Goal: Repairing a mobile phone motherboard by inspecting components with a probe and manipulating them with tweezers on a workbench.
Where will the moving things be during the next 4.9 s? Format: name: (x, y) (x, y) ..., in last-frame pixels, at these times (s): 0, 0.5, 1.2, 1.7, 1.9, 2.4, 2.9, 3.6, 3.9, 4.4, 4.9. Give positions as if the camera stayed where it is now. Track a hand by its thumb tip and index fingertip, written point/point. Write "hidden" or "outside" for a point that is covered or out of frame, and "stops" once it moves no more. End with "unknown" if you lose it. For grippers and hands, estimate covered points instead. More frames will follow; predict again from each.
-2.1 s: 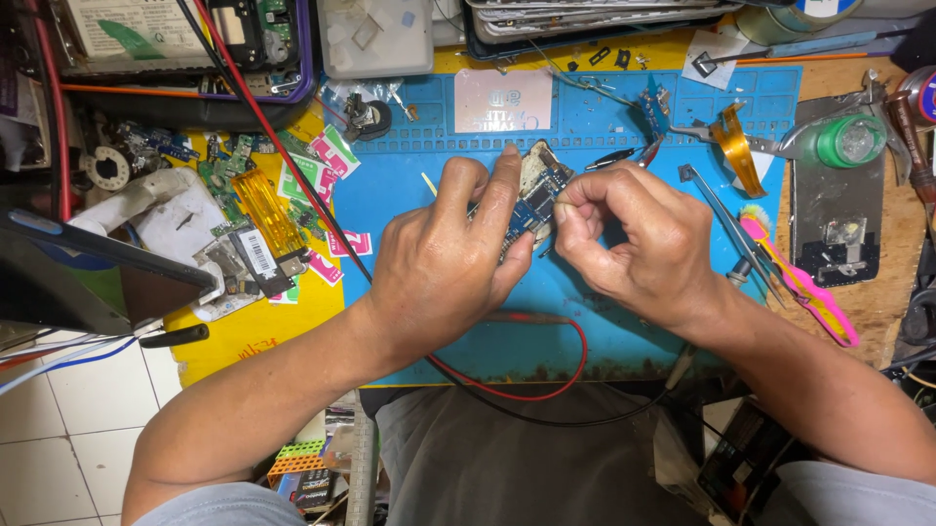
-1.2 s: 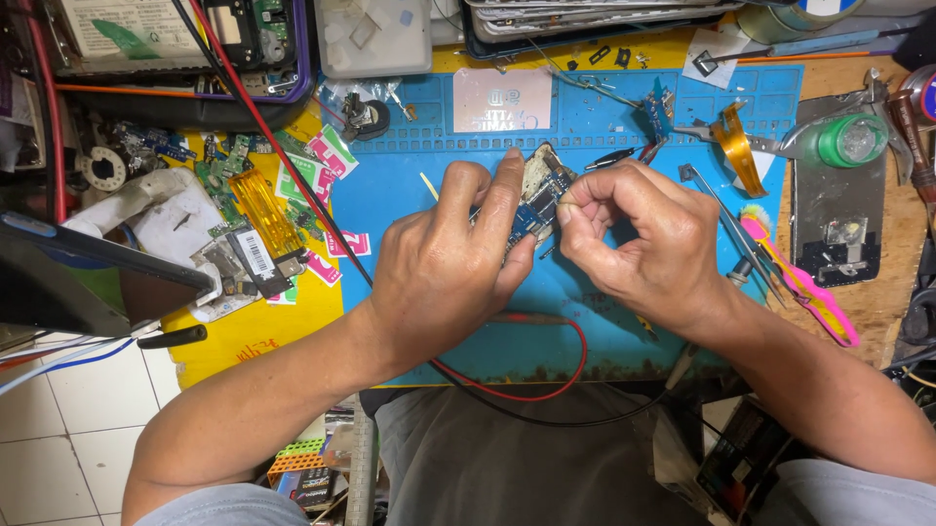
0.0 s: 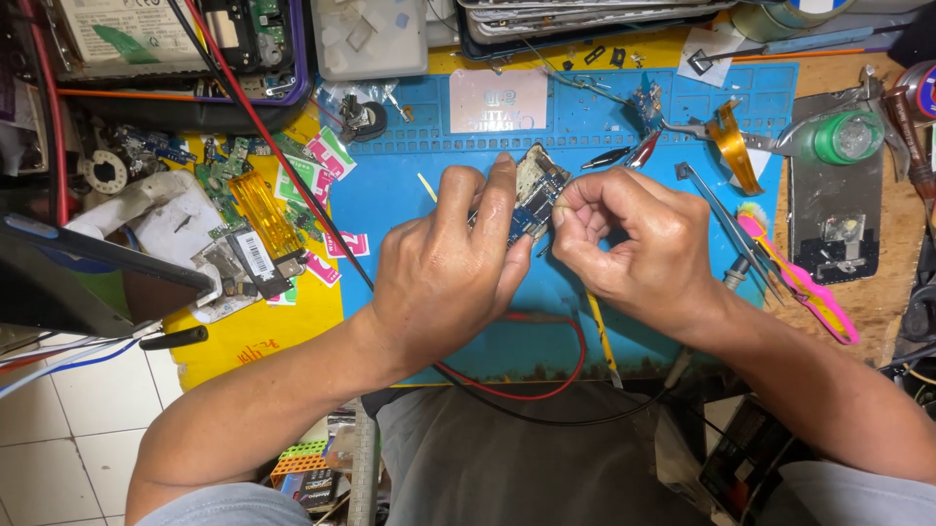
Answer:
thin yellow-handled blade tool: (597, 314) (597, 316) (605, 310) (603, 306) (601, 303) (600, 306) (600, 312) (603, 308) (599, 305) (607, 311) (632, 276)
right hand: (569, 208)/(568, 214) (573, 207)/(568, 217) (570, 205)/(575, 213) (565, 205)/(572, 210) (566, 207)/(573, 212) (571, 210)/(572, 213) (577, 208)/(574, 219) (571, 202)/(571, 212) (566, 202)/(570, 210) (578, 206)/(578, 218) (668, 166)/(664, 159)

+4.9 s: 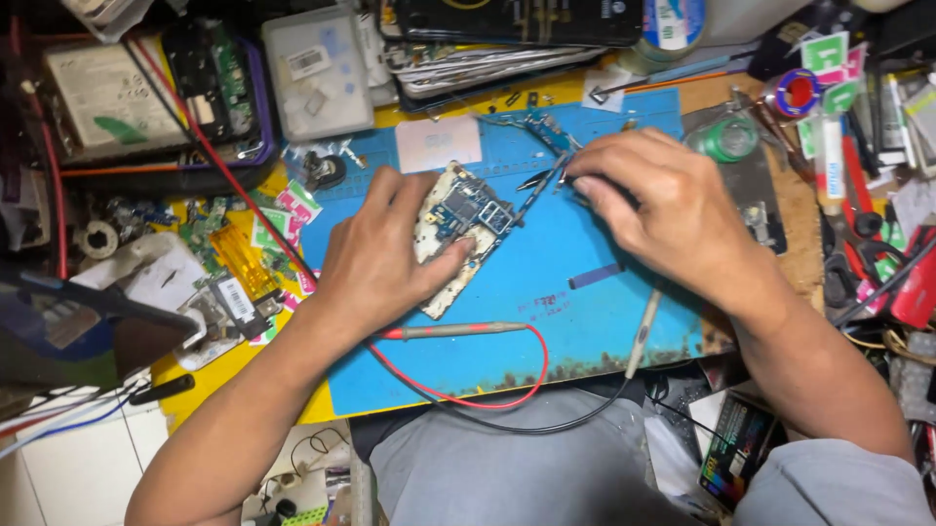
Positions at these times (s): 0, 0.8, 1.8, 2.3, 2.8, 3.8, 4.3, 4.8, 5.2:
thin yellow-handled blade tool: (561, 278) (615, 243) stops
metal tweezers: (636, 217) (636, 210) (526, 205) (495, 204) (518, 219) (517, 227) stops
right hand: (577, 179)/(573, 174) (638, 231)/(636, 194) (511, 209)/(485, 176) (505, 209)/(492, 190) (503, 222)/(500, 220) (508, 228)/(498, 225) (497, 228)/(487, 226) stops

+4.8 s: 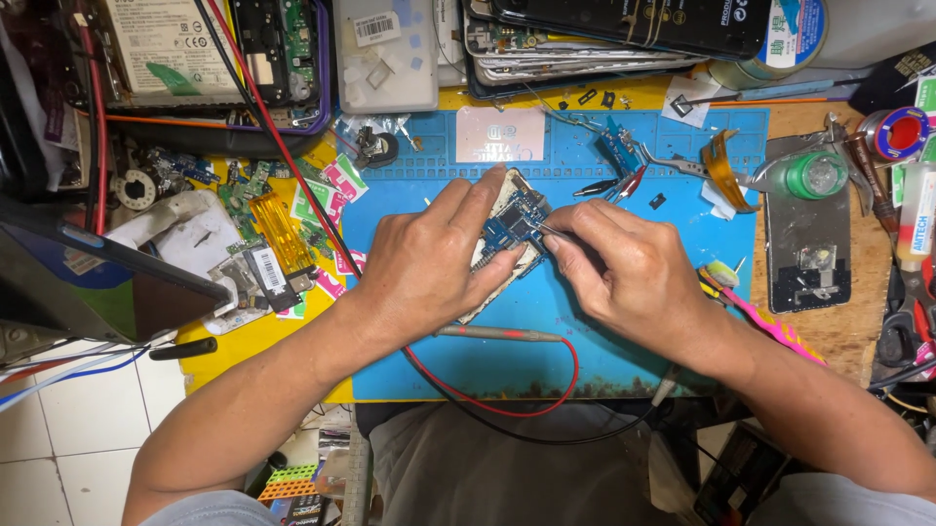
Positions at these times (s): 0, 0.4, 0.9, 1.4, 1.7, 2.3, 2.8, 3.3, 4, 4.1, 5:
metal tweezers: (570, 238) (571, 238) (570, 237) (570, 236) (569, 236) (570, 237) (568, 236) (639, 191) (667, 167) (652, 194) (643, 245)
right hand: (549, 235)/(540, 232) (549, 234)/(545, 229) (548, 233)/(544, 232) (549, 232)/(543, 230) (546, 234)/(544, 230) (549, 234)/(546, 233) (544, 235)/(552, 233) (613, 203)/(617, 181) (581, 218)/(578, 194) (571, 224)/(577, 202) (561, 236)/(579, 228)

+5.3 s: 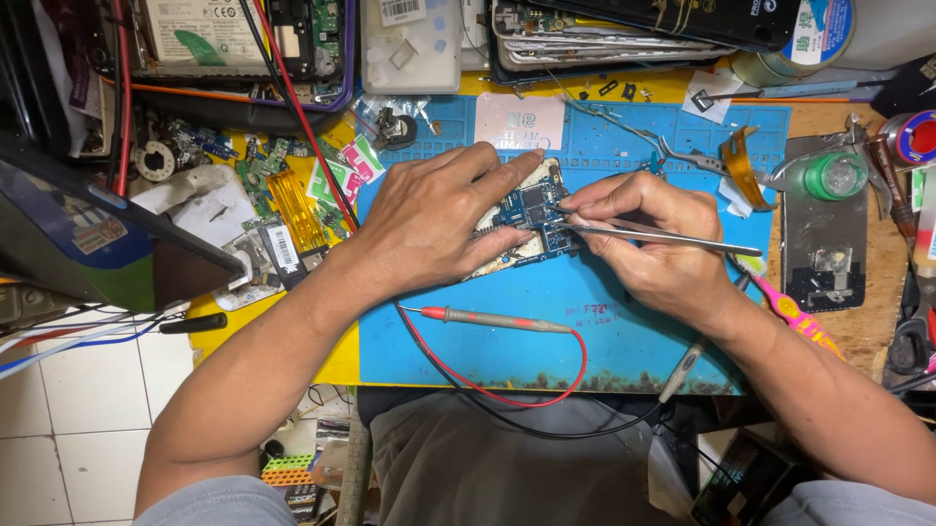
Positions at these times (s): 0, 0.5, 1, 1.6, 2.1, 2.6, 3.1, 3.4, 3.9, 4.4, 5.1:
metal tweezers: (658, 238) (664, 232) (662, 234) (663, 235) (663, 232) (670, 259) (701, 226) (728, 203) (621, 215) (584, 226) (580, 219)
right hand: (580, 227)/(598, 220) (581, 226)/(597, 219) (578, 228)/(598, 220) (579, 228)/(598, 219) (574, 224)/(596, 216) (609, 201)/(596, 201) (659, 179)/(645, 146) (697, 218)/(656, 142) (622, 234)/(619, 198) (596, 241)/(595, 221) (589, 232)/(587, 211)

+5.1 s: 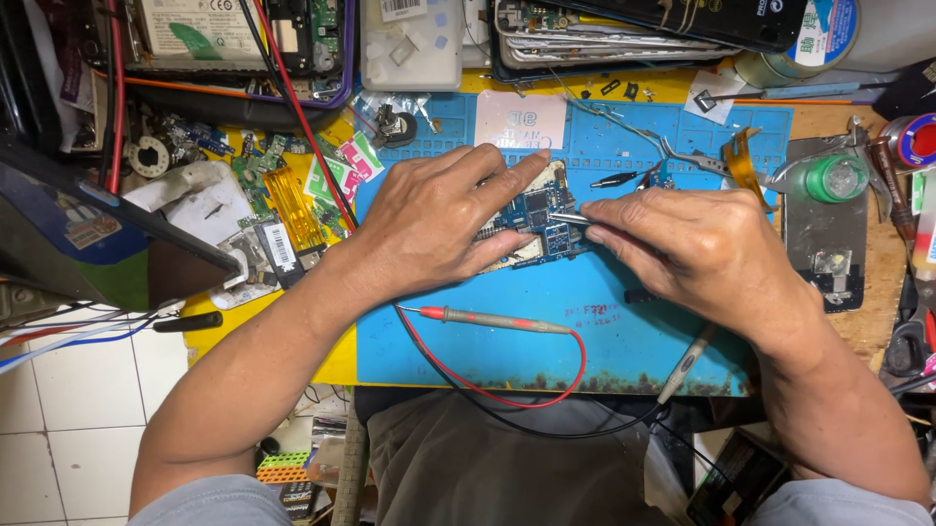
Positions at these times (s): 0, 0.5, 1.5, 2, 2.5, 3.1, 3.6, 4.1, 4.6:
blue phone motherboard: (537, 213) (536, 213) (535, 212) (534, 211) (536, 210) (536, 211) (534, 211) (530, 193) (532, 197)
metal tweezers: (581, 219) (579, 219) (572, 215) (577, 206) (576, 219) (571, 214) (574, 207) (592, 215) (620, 221)
left hand: (521, 243)/(541, 158) (523, 241)/(542, 159) (524, 238)/(542, 157) (521, 239)/(540, 157) (523, 240)/(539, 157) (523, 239)/(538, 158) (523, 240)/(539, 157) (522, 223)/(531, 135) (525, 225)/(533, 139)
right hand: (589, 232)/(587, 211) (590, 231)/(587, 210) (585, 224)/(582, 213) (588, 217)/(586, 206) (586, 227)/(590, 216) (582, 221)/(586, 214) (587, 215)/(589, 206) (630, 208)/(590, 200) (585, 224)/(567, 217)

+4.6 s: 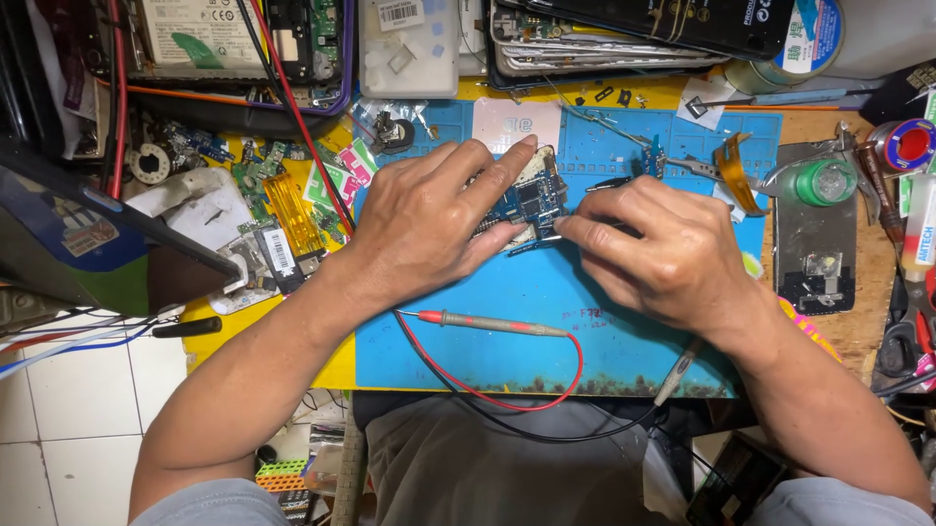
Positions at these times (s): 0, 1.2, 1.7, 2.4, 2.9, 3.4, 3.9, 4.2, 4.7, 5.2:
blue phone motherboard: (528, 200) (527, 201) (527, 200) (528, 201) (527, 200) (527, 206) (528, 209) (526, 219) (526, 212) (526, 209)
metal tweezers: (614, 224) (612, 223) (625, 225) (603, 187) (677, 192) (713, 202) stops
pink and yellow toothbrush: (797, 317) (797, 317) (797, 317) (797, 317) (797, 317) (797, 317) (799, 305) (822, 275) (593, 270) (585, 271)
left hand: (522, 228)/(528, 144) (525, 230)/(533, 144) (523, 229)/(531, 146) (518, 226)/(529, 143) (517, 218)/(522, 141) (516, 228)/(532, 155) (522, 228)/(529, 149) (523, 236)/(526, 165) (521, 235)/(528, 160) (520, 233)/(527, 157)
right hand: (580, 226)/(562, 220) (609, 207)/(561, 208) (588, 221)/(557, 212) (625, 197)/(614, 186) (704, 209)/(701, 191) outside (761, 316)/(803, 278) (827, 286)/(814, 258) (627, 276)/(593, 256) (611, 278)/(580, 260)

